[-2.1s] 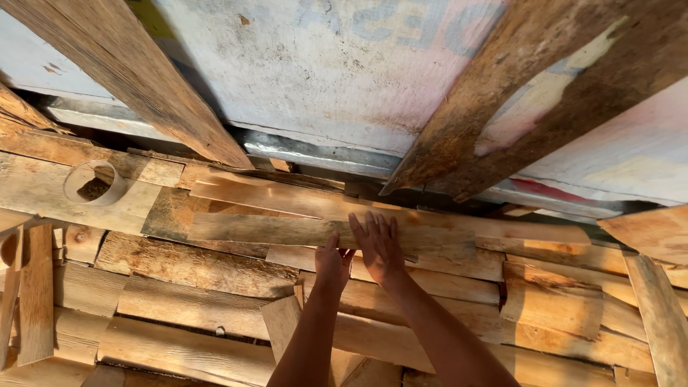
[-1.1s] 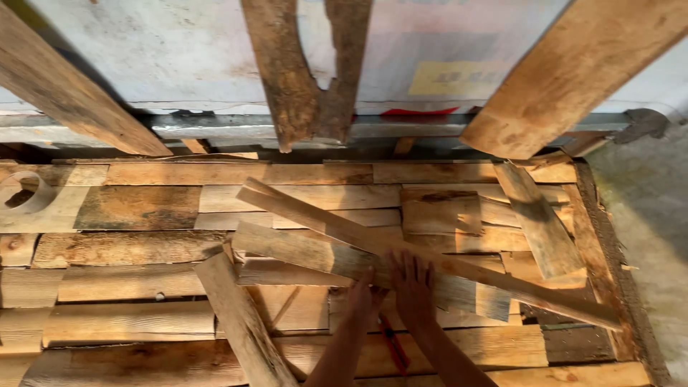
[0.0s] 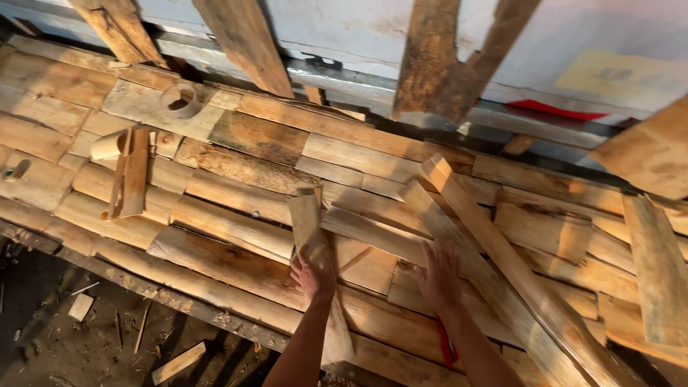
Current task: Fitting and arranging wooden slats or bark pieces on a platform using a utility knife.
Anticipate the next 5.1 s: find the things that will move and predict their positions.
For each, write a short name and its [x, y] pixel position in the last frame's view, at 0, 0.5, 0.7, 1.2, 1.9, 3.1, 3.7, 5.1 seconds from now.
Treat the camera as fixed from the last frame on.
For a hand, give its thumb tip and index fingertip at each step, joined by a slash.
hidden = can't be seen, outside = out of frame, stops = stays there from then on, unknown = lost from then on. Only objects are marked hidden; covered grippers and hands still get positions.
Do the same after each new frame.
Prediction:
grey-tan veneer slat: [319, 274] [332, 282] [331, 279] [357, 278] [459, 278] [461, 265] stops
pale curved veneer slat: [382, 236] [373, 232] [367, 228] [359, 228] [502, 253] stops
long thin wooden stick: [319, 199] [319, 199] [319, 199] [319, 199] [319, 199] [402, 278] [512, 298] [519, 289]
short thin wood sliver: [355, 260] [355, 260] [355, 260] [355, 260] [355, 260] [404, 279] [535, 312] [522, 312]
red utility knife: [445, 342] [445, 342] [445, 342] [445, 342] [445, 342] [445, 342] [445, 342] [390, 314]
left hand: [331, 253]/[305, 248] [313, 249]/[297, 244] [301, 239]/[300, 239] [332, 223]/[333, 223] [359, 268]/[352, 254] [401, 273]/[396, 270] [416, 290]/[402, 279] [350, 299]/[349, 302]
right hand: [417, 267]/[426, 240] [396, 255]/[400, 238] [397, 240]/[399, 234] [376, 238]/[377, 246] [494, 272]/[510, 262] [421, 305]/[423, 297] [481, 316]/[483, 317] [381, 321]/[399, 310]

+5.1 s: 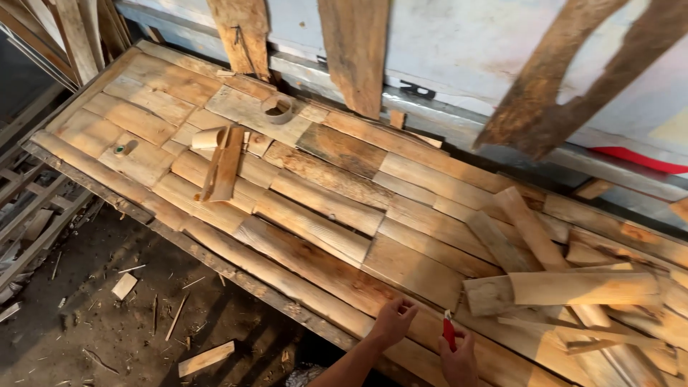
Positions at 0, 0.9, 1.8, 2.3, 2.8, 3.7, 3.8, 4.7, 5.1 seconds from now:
red utility knife: [448, 332] [361, 282] [326, 231] [261, 191] [249, 179] [286, 165] [285, 165] [267, 167] [245, 166]
curled pale veneer piece: [209, 139] [209, 139] [209, 139] [209, 139] [209, 139] [223, 141] [226, 142] [230, 144] [224, 138]
narrow pale veneer strip: hidden hidden hidden hidden [279, 173] [279, 173] [279, 173] [260, 174] [239, 179]
left hand: [415, 308]/[413, 311] [322, 272]/[323, 274] [290, 212]/[291, 214] [220, 171]/[218, 166] [212, 162]/[209, 155] [219, 137]/[210, 128] [217, 134]/[209, 131] [217, 132]/[210, 139] [211, 130]/[215, 135]
right hand: [441, 337]/[457, 329] [351, 283]/[360, 282] [313, 225]/[324, 224] [244, 183]/[255, 183] [231, 169]/[240, 171] [266, 151]/[283, 152] [264, 152]/[273, 156] [248, 147]/[250, 148] [223, 146]/[227, 150]

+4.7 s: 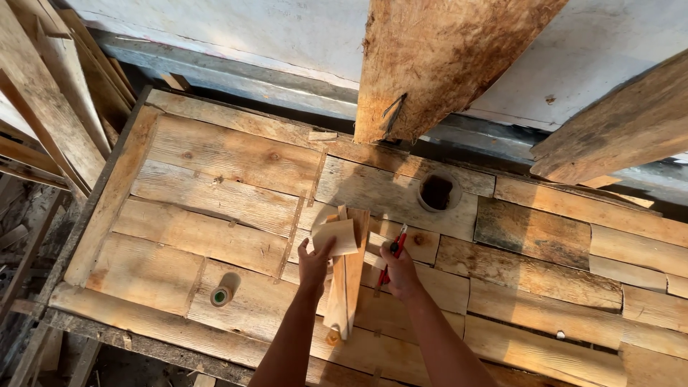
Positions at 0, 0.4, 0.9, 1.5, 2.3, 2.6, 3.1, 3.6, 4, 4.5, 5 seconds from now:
red utility knife: [392, 256] [364, 262] [361, 272] [356, 253] [321, 309] [300, 311] [294, 293] stops
curled pale veneer piece: [334, 238] [320, 229] [300, 218] [294, 206] stops
bunch of brown veneer strips: [345, 271] [330, 265] [306, 252] [294, 242] stops
narrow pale veneer strip: [372, 259] [350, 276] [341, 283] [336, 243] [324, 239] stops
small tape roll with green core: [220, 297] [220, 297] [220, 297] [220, 297] [220, 297] [220, 297] [220, 297] [221, 298] [355, 296] [350, 284] [350, 284]
strip of brown paper tape: [333, 338] [333, 338] [333, 338] [333, 338] [333, 338] [333, 338] [320, 334] [334, 311] [404, 318] [436, 328] [445, 326]
left hand: [336, 241]/[306, 240] [322, 238]/[318, 236] [305, 223]/[280, 216] [289, 256]/[283, 250] [323, 343]/[315, 326] [302, 331]/[292, 318] [255, 317]/[240, 309] [247, 310]/[236, 296] [370, 323]/[366, 304] [455, 356]/[447, 342] [462, 348]/[458, 348]
right hand: [382, 248]/[384, 248] [350, 258]/[354, 260] [356, 282]/[361, 266] [342, 257]/[343, 251] [318, 321]/[315, 316] [314, 351]/[315, 335] [311, 344]/[310, 342] [329, 313]/[325, 311] [409, 324]/[403, 318] [450, 332]/[448, 333] [471, 337]/[468, 337]

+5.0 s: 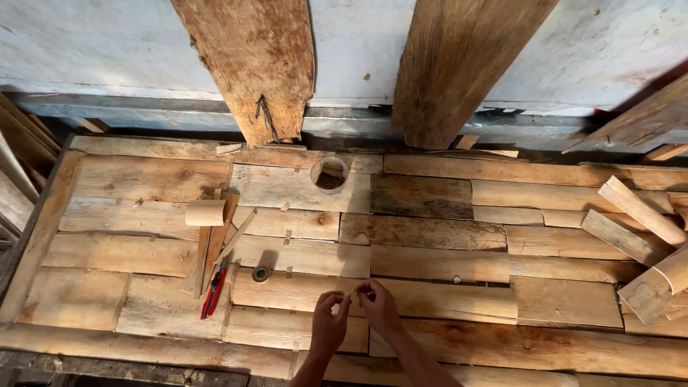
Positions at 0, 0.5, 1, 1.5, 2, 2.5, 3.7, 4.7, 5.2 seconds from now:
strip of brown paper tape: [354, 293] [358, 289] [355, 262] [352, 222] [347, 180] [342, 177] [337, 200] [348, 217] [388, 190]
left hand: [347, 299]/[347, 302] [350, 285]/[353, 287] [346, 261]/[351, 262] [346, 228]/[351, 232] [332, 187]/[337, 194] [330, 179]/[327, 187] [330, 197]/[331, 204] [338, 224]/[340, 230] [377, 198]/[375, 202]
right hand: [358, 290]/[357, 292] [367, 269]/[360, 283] [351, 250]/[356, 240] [351, 202]/[352, 204] [347, 168]/[350, 171] [335, 176]/[359, 158] [332, 187]/[358, 180] [350, 190]/[350, 194] [393, 168]/[393, 170]

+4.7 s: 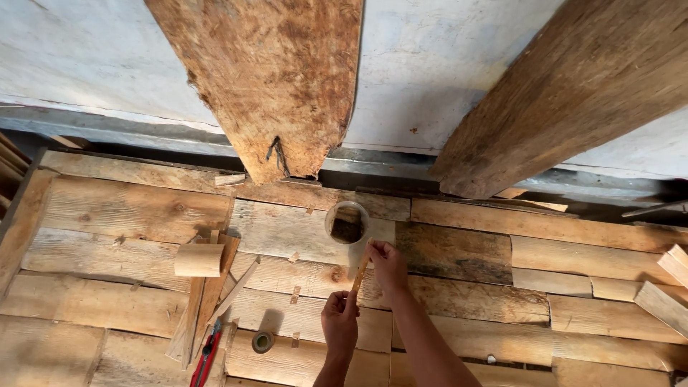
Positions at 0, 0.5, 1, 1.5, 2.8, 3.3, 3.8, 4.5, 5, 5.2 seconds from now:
strip of brown paper tape: [361, 270] [413, 239] [415, 219] [414, 217] [414, 218] [414, 221] [415, 222] [414, 219] stops
left hand: [354, 291]/[355, 298] [405, 264]/[401, 267] [409, 231]/[405, 206] [405, 218]/[406, 198] [410, 218]/[405, 198] [409, 219]/[405, 198] [412, 219]/[406, 198] [407, 217]/[407, 199] stops
right hand: [369, 245]/[367, 246] [421, 219]/[419, 220] [423, 198]/[423, 199] [420, 194]/[422, 196] [416, 192]/[420, 198] [417, 192]/[419, 197] [416, 192]/[420, 199] [419, 189]/[429, 202] stops

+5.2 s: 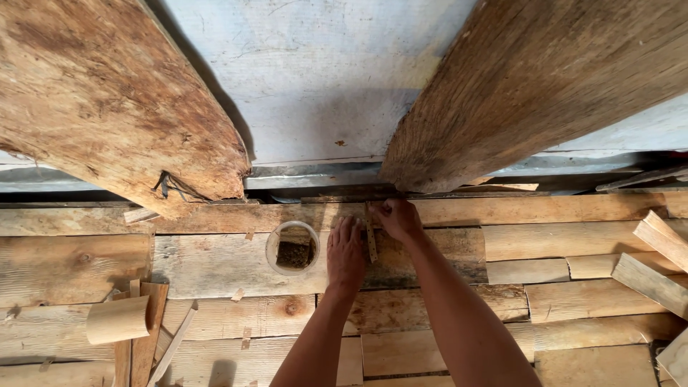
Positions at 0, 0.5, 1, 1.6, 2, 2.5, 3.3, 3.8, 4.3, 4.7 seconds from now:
left hand: [357, 243]/[358, 221] [355, 245]/[356, 222] [356, 240]/[358, 220] [357, 239]/[355, 219] [357, 239]/[356, 220] [355, 241]/[355, 220] [359, 245]/[345, 210] [356, 240]/[354, 229] [363, 245]/[363, 241] [369, 259]/[359, 242]
right hand: [371, 210]/[385, 215] [364, 206]/[386, 222] [365, 215]/[387, 220] [369, 214]/[384, 211] [365, 223]/[383, 221] [365, 222]/[383, 218] [364, 234]/[381, 220] [366, 239]/[379, 218] stops

